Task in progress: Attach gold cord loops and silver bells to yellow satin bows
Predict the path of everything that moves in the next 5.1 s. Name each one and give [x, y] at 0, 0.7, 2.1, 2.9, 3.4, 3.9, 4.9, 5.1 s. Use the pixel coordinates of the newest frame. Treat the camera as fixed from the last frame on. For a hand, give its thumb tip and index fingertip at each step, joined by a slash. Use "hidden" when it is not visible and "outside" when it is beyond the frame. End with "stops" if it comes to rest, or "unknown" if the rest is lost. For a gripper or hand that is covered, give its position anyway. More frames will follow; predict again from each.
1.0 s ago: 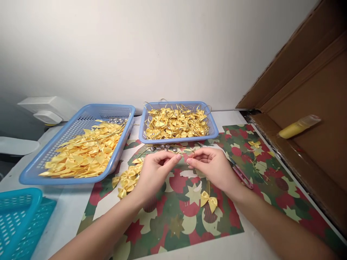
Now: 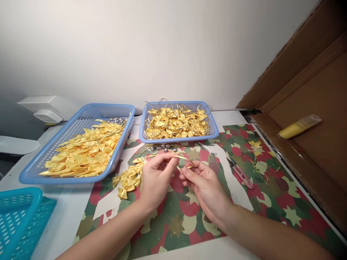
gold cord loop: [182, 157] [182, 167] [197, 182] [196, 187] [198, 184] [200, 178] stops
left hand: [178, 158]/[179, 158] [179, 161]/[181, 161] [191, 169]/[192, 181] [195, 176]/[192, 187] [187, 190]/[188, 187] [191, 177]/[194, 172] [190, 181]/[196, 178] [191, 181]/[197, 179]
right hand: [182, 168]/[186, 169] [181, 171]/[184, 174] [190, 172]/[195, 170] [198, 174]/[198, 179] [202, 174]/[204, 183] [199, 171]/[202, 182] [198, 175]/[200, 185] [199, 175]/[201, 185]

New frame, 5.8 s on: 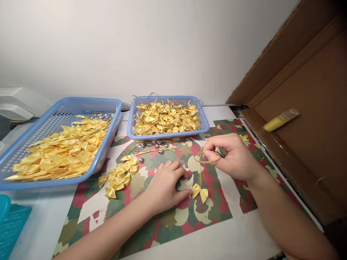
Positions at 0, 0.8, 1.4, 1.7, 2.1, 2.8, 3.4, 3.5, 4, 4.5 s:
yellow satin bow: [200, 192] [198, 188] [193, 176] [193, 176] [193, 177] [190, 177] [193, 185] [193, 184] [193, 181] [191, 180]
gold cord loop: [208, 157] [206, 193] [201, 189] [200, 188] [200, 188] [193, 172] [195, 179] [195, 179] [197, 174] [196, 179]
left hand: [192, 192]/[187, 181] [194, 190]/[195, 181] [192, 177]/[187, 192] [195, 183]/[187, 192] [196, 183]/[186, 193] [190, 181]/[181, 193] [190, 188]/[188, 196] [189, 188]/[187, 196] [186, 185]/[186, 193] [191, 185]/[186, 194]
right hand: [207, 153]/[211, 162] [207, 190]/[211, 199] [201, 180]/[204, 189] [199, 180]/[204, 188] [198, 180]/[202, 190] [201, 176]/[192, 166] [194, 174]/[199, 187] [193, 175]/[199, 188] [194, 173]/[193, 181] [193, 174]/[192, 187]

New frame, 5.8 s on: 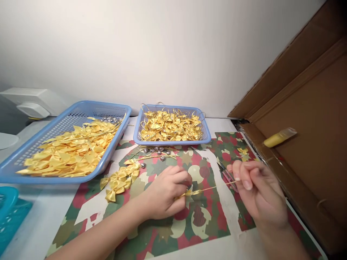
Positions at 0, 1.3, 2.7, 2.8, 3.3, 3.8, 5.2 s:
yellow satin bow: [189, 193] [187, 175] [181, 173] [183, 175] [195, 196] [181, 178] [183, 180]
gold cord loop: hidden [192, 170] [184, 166] [185, 169] [183, 167] [182, 166] [188, 171]
needle with gold thread: [234, 182] [194, 204] [214, 156] [213, 157] [197, 154] [200, 182] [192, 184]
left hand: [183, 194]/[178, 202] [185, 173]/[180, 192] [181, 171]/[178, 190] [181, 173]/[178, 192] [194, 194]/[188, 215] [179, 175]/[176, 196] [182, 175]/[177, 197]
right hand: [253, 168]/[246, 169] [201, 200]/[194, 204] [217, 158]/[213, 159] [215, 158]/[211, 159] [201, 161]/[196, 161] [201, 182]/[199, 184] [195, 184]/[193, 190]

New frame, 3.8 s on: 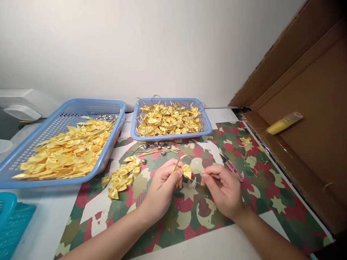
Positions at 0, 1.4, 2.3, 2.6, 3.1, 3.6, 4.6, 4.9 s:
yellow satin bow: [183, 171] [185, 173] [186, 177] [186, 176] [187, 176] [188, 177] [193, 184] [194, 186]
gold cord loop: [183, 159] [189, 164] [186, 164] [187, 164] [191, 166] [191, 165] [192, 171] [193, 170]
small silver bell: hidden [187, 180] [188, 182] [189, 182] [188, 183] [189, 184] [193, 191] [194, 193]
needle with gold thread: [203, 174] [194, 177] [195, 178] hidden hidden hidden hidden hidden
left hand: [180, 168]/[178, 189] [184, 169]/[180, 190] [183, 173]/[178, 191] [184, 172]/[179, 192] [187, 174]/[177, 191] [187, 175]/[177, 190] [189, 180]/[180, 195] [192, 184]/[179, 196]
right hand: [204, 174]/[202, 177] [198, 177]/[196, 182] [197, 177]/[196, 184] [195, 179]/[195, 188] [193, 177]/[191, 185] [193, 177]/[192, 183] [200, 180]/[197, 187] [199, 181]/[197, 189]

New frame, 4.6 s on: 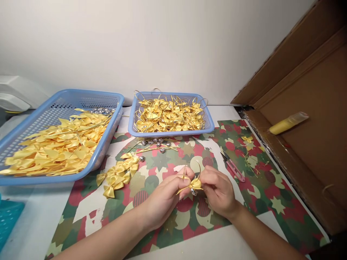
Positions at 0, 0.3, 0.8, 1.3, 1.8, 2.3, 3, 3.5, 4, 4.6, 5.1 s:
yellow satin bow: [194, 185] [194, 186] [196, 188] [195, 183] [192, 179] [189, 177] [188, 175] [187, 173] [187, 181] [189, 175] [185, 174]
gold cord loop: [193, 170] [194, 170] [196, 171] [193, 169] [188, 164] [185, 166] [184, 169] [184, 168] hidden hidden hidden
small silver bell: [194, 192] [195, 194] [197, 197] [196, 190] [194, 185] [191, 179] [186, 171] hidden hidden hidden hidden
needle with gold thread: hidden hidden hidden hidden hidden hidden hidden hidden [201, 179] [201, 176] [194, 169]
left hand: [189, 180]/[180, 196] [193, 184]/[179, 197] [194, 187]/[181, 200] [191, 179]/[184, 200] [189, 177]/[183, 195] [188, 174]/[182, 193] [187, 174]/[180, 191] [185, 169]/[177, 188] [184, 178]/[183, 190] [184, 176]/[180, 188] [184, 172]/[177, 189]
right hand: [202, 180]/[199, 188] [200, 182]/[197, 189] [200, 184]/[197, 192] [202, 180]/[198, 186] [201, 179]/[198, 184] [200, 177]/[197, 182] [197, 178]/[195, 182] [195, 175]/[193, 181] [201, 177]/[192, 178] [200, 178]/[191, 182] [194, 173]/[190, 175]

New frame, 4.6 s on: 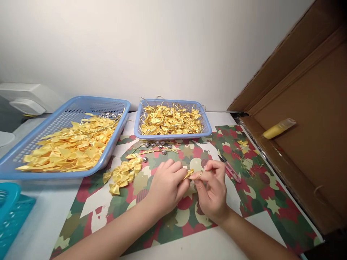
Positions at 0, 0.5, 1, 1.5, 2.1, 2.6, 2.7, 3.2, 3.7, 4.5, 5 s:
yellow satin bow: [189, 174] [185, 173] [185, 172] [186, 176] [185, 175] [185, 175] [185, 174] [185, 176] [188, 175] [183, 165] [182, 165]
needle with gold thread: [200, 173] [194, 168] [192, 168] hidden hidden hidden hidden hidden hidden [249, 176] [255, 173]
left hand: [184, 175]/[181, 186] [184, 171]/[178, 186] [185, 172]/[179, 187] [187, 176]/[182, 190] [187, 175]/[181, 189] [187, 174]/[181, 188] [187, 174]/[181, 187] [187, 175]/[181, 188] [186, 174]/[180, 188] [180, 163]/[175, 178] [176, 164]/[171, 176]
right hand: [198, 176]/[191, 179] [193, 172]/[190, 174] [192, 172]/[190, 176] [191, 172]/[186, 171] [190, 172]/[184, 167] [190, 173]/[185, 164] [190, 173]/[186, 163] [190, 172]/[185, 166] [195, 178]/[189, 181] [264, 177]/[262, 181] [273, 169]/[269, 175]

